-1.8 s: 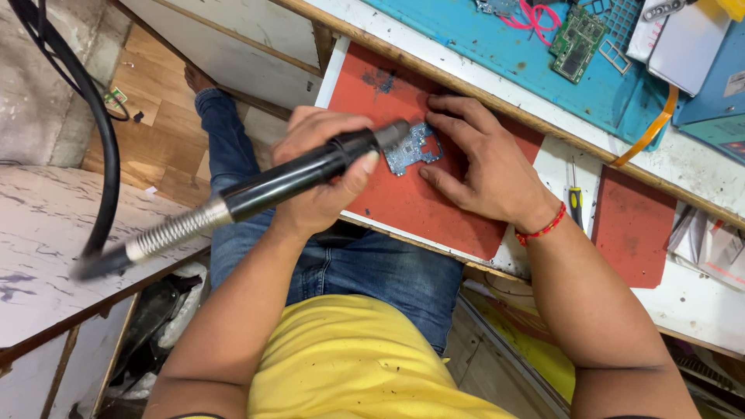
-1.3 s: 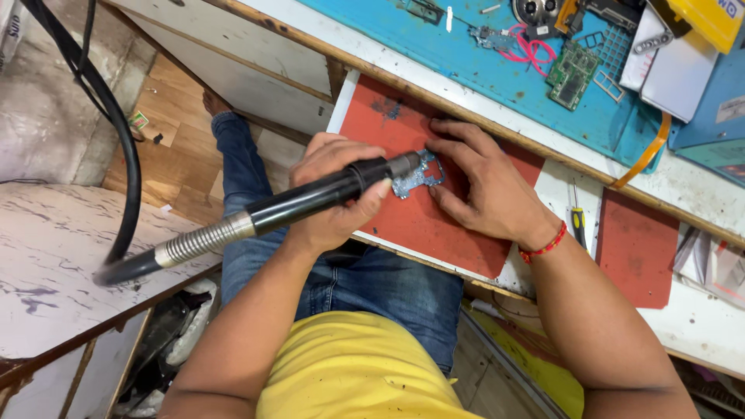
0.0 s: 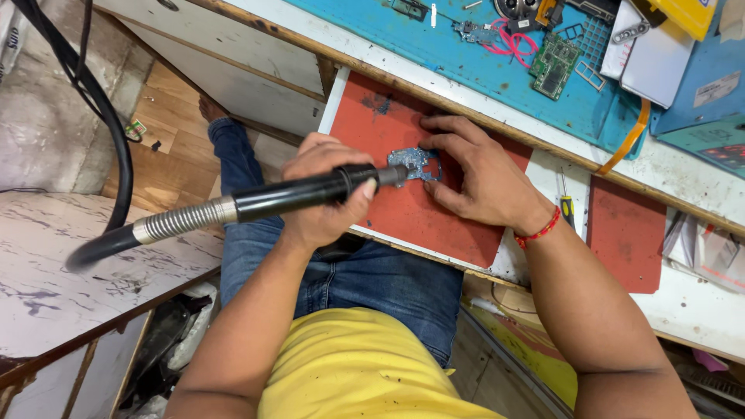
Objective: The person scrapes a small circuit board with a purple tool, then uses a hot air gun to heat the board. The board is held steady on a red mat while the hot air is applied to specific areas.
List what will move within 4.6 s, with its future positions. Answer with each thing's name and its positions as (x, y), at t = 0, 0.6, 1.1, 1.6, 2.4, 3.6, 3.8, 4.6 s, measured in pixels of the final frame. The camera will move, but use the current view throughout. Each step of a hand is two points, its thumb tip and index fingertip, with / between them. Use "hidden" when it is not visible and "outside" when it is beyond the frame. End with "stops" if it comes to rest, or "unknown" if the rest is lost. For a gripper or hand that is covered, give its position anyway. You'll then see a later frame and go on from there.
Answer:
left hand: (376, 185)/(366, 164) (368, 167)/(358, 147) (363, 172)/(354, 149) (373, 179)/(369, 164) (363, 176)/(354, 157) (367, 177)/(358, 159) (365, 173)/(353, 153) (371, 184)/(361, 165)

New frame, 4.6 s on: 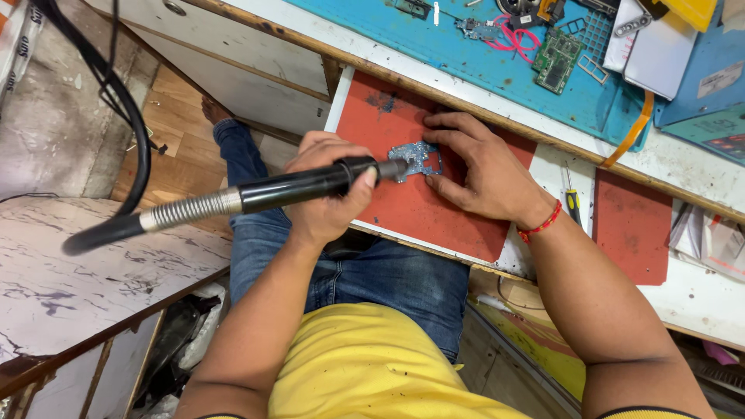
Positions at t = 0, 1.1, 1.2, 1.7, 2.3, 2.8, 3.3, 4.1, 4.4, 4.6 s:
black hot air gun: (265, 193) (274, 199) (274, 198) (277, 198) (264, 194) (256, 208) (261, 207) (262, 215) (267, 222) (264, 216)
left hand: (375, 176)/(365, 158) (379, 170)/(367, 147) (380, 169)/(369, 146) (388, 181)/(377, 152) (381, 183)/(373, 160) (366, 186)/(359, 164) (370, 188)/(361, 165) (365, 174)/(352, 149) (378, 191)/(364, 166) (376, 189)/(365, 164)

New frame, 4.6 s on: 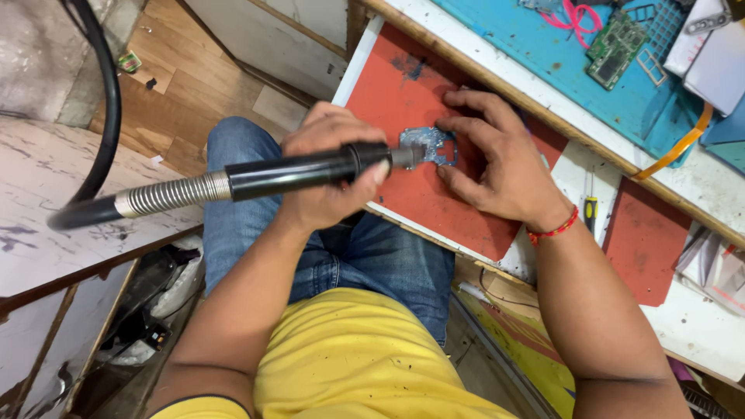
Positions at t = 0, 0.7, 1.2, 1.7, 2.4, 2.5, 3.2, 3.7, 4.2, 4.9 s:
black hot air gun: (258, 179) (260, 184) (250, 168) (256, 161) (255, 177) (252, 177) (251, 177) (257, 173) (258, 174) (269, 177)
left hand: (386, 169)/(378, 139) (381, 171)/(373, 139) (374, 151)/(362, 124) (381, 170)/(377, 142) (379, 171)/(370, 139) (371, 146)/(359, 115) (372, 147)/(359, 117) (377, 146)/(363, 115) (379, 148)/(366, 117) (384, 152)/(373, 125)

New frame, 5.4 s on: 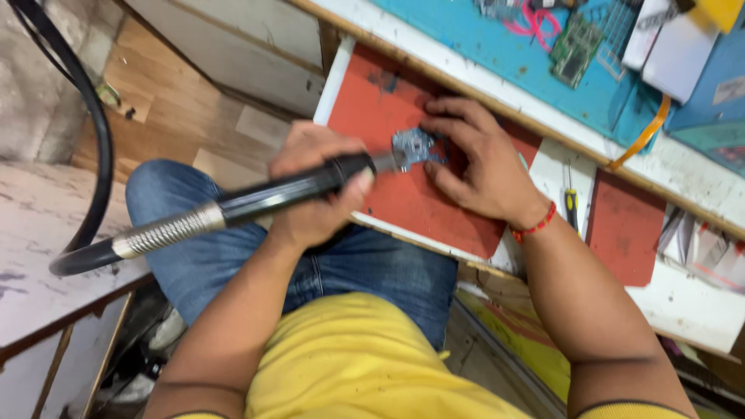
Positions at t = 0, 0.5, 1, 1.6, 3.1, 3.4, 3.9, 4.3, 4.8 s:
black hot air gun: (251, 204) (258, 202) (265, 208) (254, 199) (269, 209) (265, 210) stops
left hand: (370, 175)/(361, 151) (376, 182)/(364, 153) (383, 190)/(372, 156) (369, 162)/(354, 131) (386, 189)/(371, 157) (380, 179)/(364, 148) (378, 175)/(363, 147) (386, 186)/(374, 158) (380, 181)/(366, 153)

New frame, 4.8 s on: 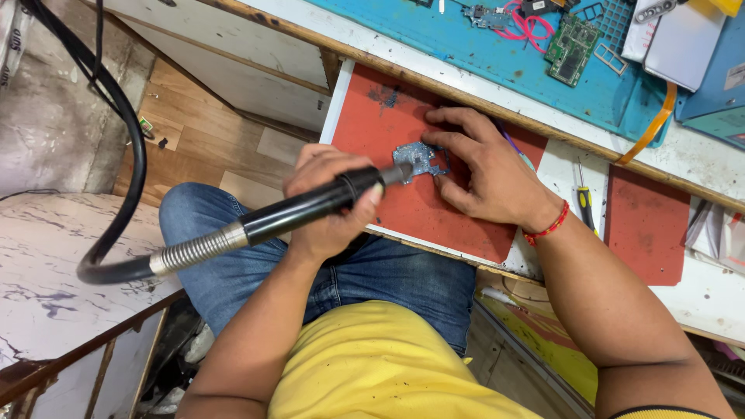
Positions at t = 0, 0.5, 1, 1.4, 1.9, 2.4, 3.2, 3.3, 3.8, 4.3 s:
left hand: (381, 188)/(365, 162) (375, 174)/(357, 150) (376, 176)/(362, 152) (387, 196)/(374, 164) (381, 189)/(368, 159) (381, 195)/(368, 166) (373, 185)/(359, 162) (370, 178)/(354, 154) (376, 181)/(356, 153) (381, 197)/(368, 166)

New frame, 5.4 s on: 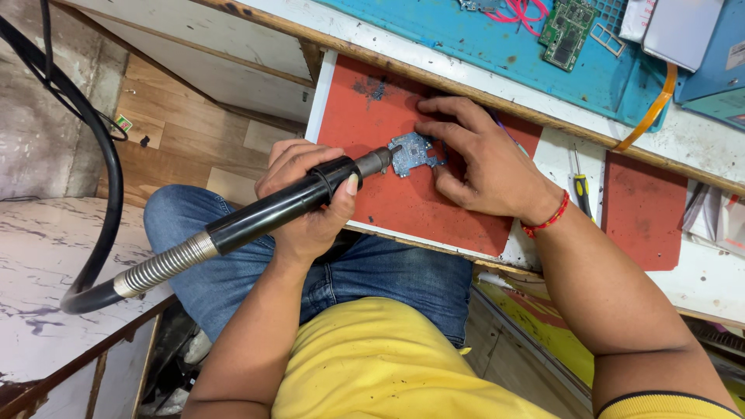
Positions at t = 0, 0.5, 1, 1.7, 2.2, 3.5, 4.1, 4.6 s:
black hot air gun: (242, 226) (249, 226) (256, 231) (260, 234) (258, 230) (261, 223) (250, 227) (258, 219)
left hand: (358, 178)/(338, 154) (370, 189)/(349, 165) (373, 196)/(358, 165) (377, 200)/(362, 167) (373, 191)/(354, 165) (375, 189)/(357, 162) (357, 171)/(335, 145) (367, 177)/(347, 151)

